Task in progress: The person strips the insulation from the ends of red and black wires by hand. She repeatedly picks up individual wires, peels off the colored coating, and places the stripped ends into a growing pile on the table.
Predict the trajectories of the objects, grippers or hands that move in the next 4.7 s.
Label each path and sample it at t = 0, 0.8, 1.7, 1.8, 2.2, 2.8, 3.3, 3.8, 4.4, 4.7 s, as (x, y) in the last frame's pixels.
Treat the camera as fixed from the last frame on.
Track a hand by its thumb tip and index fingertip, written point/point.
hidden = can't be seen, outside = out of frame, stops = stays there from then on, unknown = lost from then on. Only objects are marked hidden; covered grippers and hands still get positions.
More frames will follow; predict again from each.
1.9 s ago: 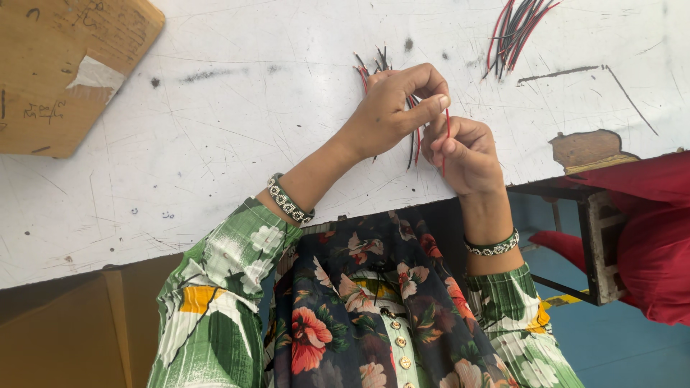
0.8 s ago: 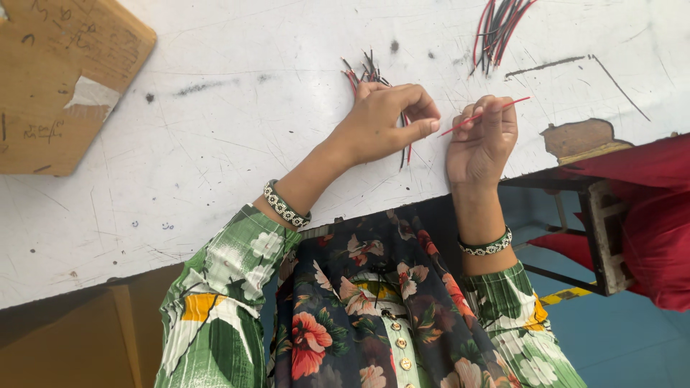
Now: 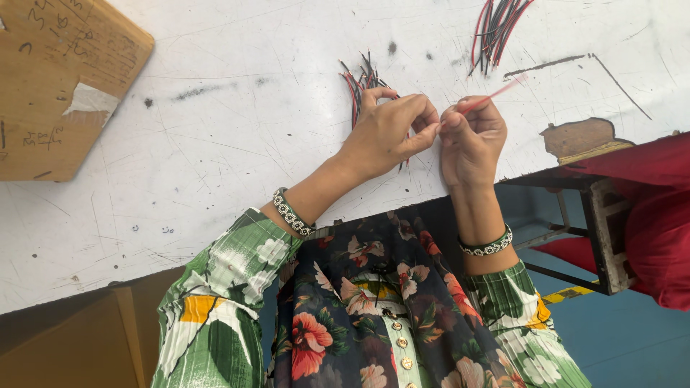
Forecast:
short red wire: (483, 100) (486, 103) (473, 85) (482, 85) (470, 87) (474, 85) (526, 50) (540, 46) hidden hidden
left hand: (438, 130)/(430, 125) (435, 129)/(429, 128) (435, 129)/(430, 127) (436, 129)/(429, 126) (436, 130)/(429, 124) (435, 128)/(429, 124) (441, 116)/(436, 120) (436, 103)/(431, 106) (420, 75)/(415, 76) (414, 77)/(410, 77)
right hand: (455, 114)/(461, 109) (456, 109)/(465, 91) (449, 112)/(464, 81) (450, 113)/(463, 84) (451, 111)/(459, 86) (451, 114)/(448, 100) (490, 87)/(490, 77) (536, 69)/(543, 61) (413, 115)/(418, 105) (423, 107)/(430, 105)

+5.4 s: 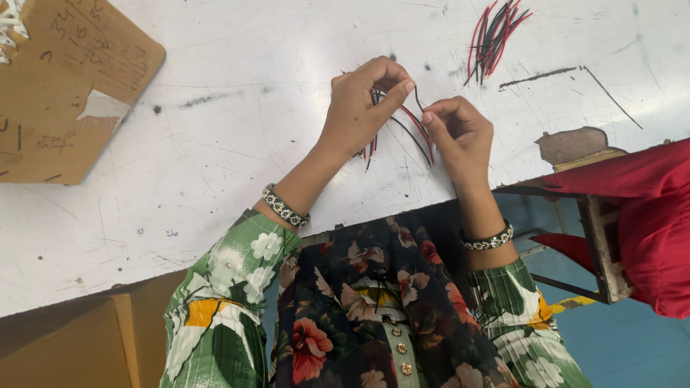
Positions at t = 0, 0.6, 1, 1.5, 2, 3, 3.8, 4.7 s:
short black wire: (425, 115) (421, 129) (426, 131) (424, 129) (430, 132) (430, 129) (476, 84) (463, 93)
left hand: (412, 85)/(406, 86) (418, 95)/(413, 97) (424, 99)/(416, 105) (422, 97)/(416, 102) (424, 100)/(418, 104) (420, 94)/(416, 101) (439, 129)/(434, 119) (430, 130)/(422, 125)
right hand: (426, 115)/(429, 114) (420, 126)/(419, 129) (421, 134)/(432, 136) (427, 133)/(420, 132) (422, 140)/(436, 137) (423, 136)/(435, 136) (455, 104)/(455, 105) (432, 119)/(438, 112)

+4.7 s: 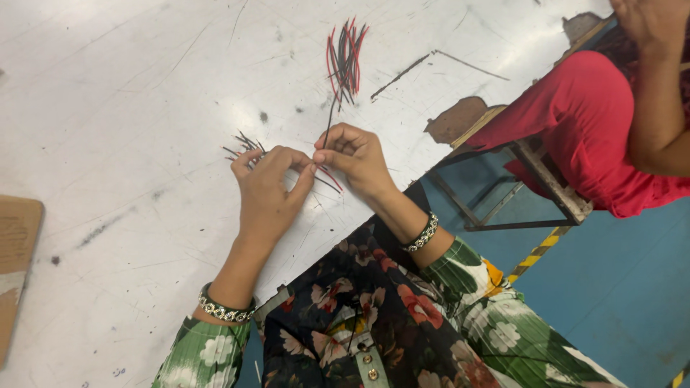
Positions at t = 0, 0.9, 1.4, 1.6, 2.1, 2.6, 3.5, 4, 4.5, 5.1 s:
short black wire: (329, 124) (323, 125) (321, 121) (313, 118) (316, 124) (325, 124) (325, 123) (334, 126) (356, 105) (401, 60)
left hand: (313, 168)/(306, 166) (316, 169)/(309, 169) (315, 171)/(310, 168) (314, 168)/(309, 169) (313, 169)/(311, 167) (313, 170)/(309, 169) (313, 170)/(310, 168) (313, 171)/(308, 171) (302, 151)/(305, 156) (296, 144)/(297, 148)
right hand: (316, 154)/(320, 146) (317, 151)/(312, 132) (314, 152)/(311, 134) (313, 158)/(312, 129) (316, 152)/(311, 133) (315, 154)/(314, 148) (316, 152)/(308, 135) (316, 152)/(313, 143) (341, 130)/(336, 116) (399, 62)/(402, 58)

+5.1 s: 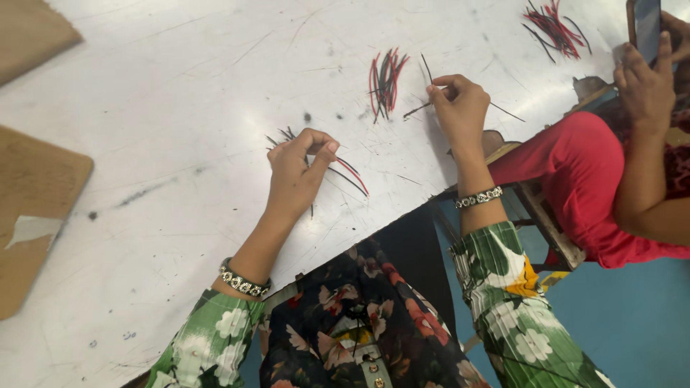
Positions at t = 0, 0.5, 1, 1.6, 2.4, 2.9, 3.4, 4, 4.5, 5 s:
short black wire: hidden (348, 170) (352, 153) (352, 140) (353, 145) (359, 158) (351, 156) (354, 174) (368, 182) (371, 189)
left hand: (334, 145)/(332, 150) (323, 136)/(323, 141) (323, 147)/(317, 145) (309, 135)/(301, 125) (313, 135)/(309, 132) (315, 133)/(315, 133) (317, 134)/(316, 139) (335, 153)/(333, 152) (345, 157)/(342, 157) (343, 158)/(337, 160)
right hand: (432, 87)/(434, 84) (394, 95)/(396, 91) (338, 153)/(340, 146) (351, 146)/(349, 142) (348, 154)/(348, 149) (347, 163)/(351, 159) (349, 160)/(358, 160) (373, 162)/(352, 170) (347, 179)/(351, 179) (340, 185)/(356, 181)

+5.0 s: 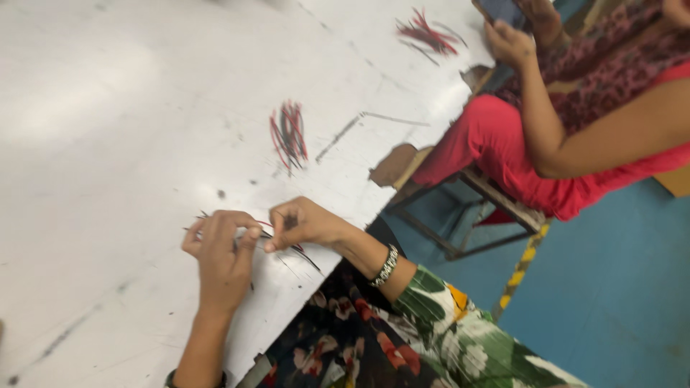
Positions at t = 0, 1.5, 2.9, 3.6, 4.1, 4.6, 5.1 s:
short black wire: (294, 247) (277, 233) (284, 228) (314, 180) (300, 189) (292, 190) (282, 195)
left hand: (257, 227)/(255, 230) (244, 223)/(246, 225) (202, 208)/(211, 207) (290, 239)/(283, 228) (283, 234)/(281, 233) (280, 235)/(275, 232) (273, 228)/(272, 225)
right hand: (270, 250)/(284, 241) (280, 237)/(290, 232) (279, 233)/(283, 230) (309, 191)/(308, 189) (297, 194)/(300, 191) (289, 210)/(285, 198) (276, 215)/(277, 207)

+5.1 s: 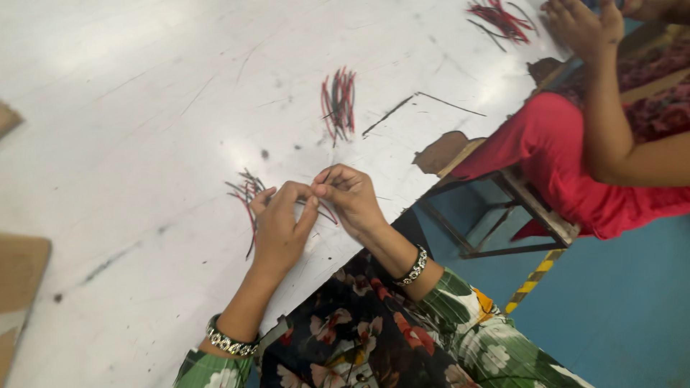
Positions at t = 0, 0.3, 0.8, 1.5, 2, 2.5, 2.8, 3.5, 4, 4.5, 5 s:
short black wire: (329, 167) (332, 164) (330, 159) (333, 157) (340, 161) (323, 155) (338, 142) (373, 112) stops
short red wire: (320, 202) (320, 202) (320, 202) (320, 202) (320, 202) (320, 202) (320, 202) (320, 202) (329, 186) (325, 214) (338, 220)
left hand: (317, 200)/(314, 196) (317, 199)/(312, 195) (317, 201)/(313, 198) (316, 200)/(312, 199) (316, 199)/(312, 199) (318, 199)/(314, 199) (314, 193)/(311, 192) (300, 182)/(299, 186) (292, 177)/(292, 190) (302, 184)/(301, 187) (305, 187)/(300, 194)
right hand: (318, 187)/(319, 179) (323, 185)/(316, 166) (321, 187)/(319, 174) (320, 184)/(316, 176) (320, 184)/(316, 175) (325, 179)/(317, 168) (382, 142)/(382, 136) (342, 167)/(345, 155) (325, 187)/(318, 177) (315, 198)/(310, 199) (321, 203)/(319, 209)

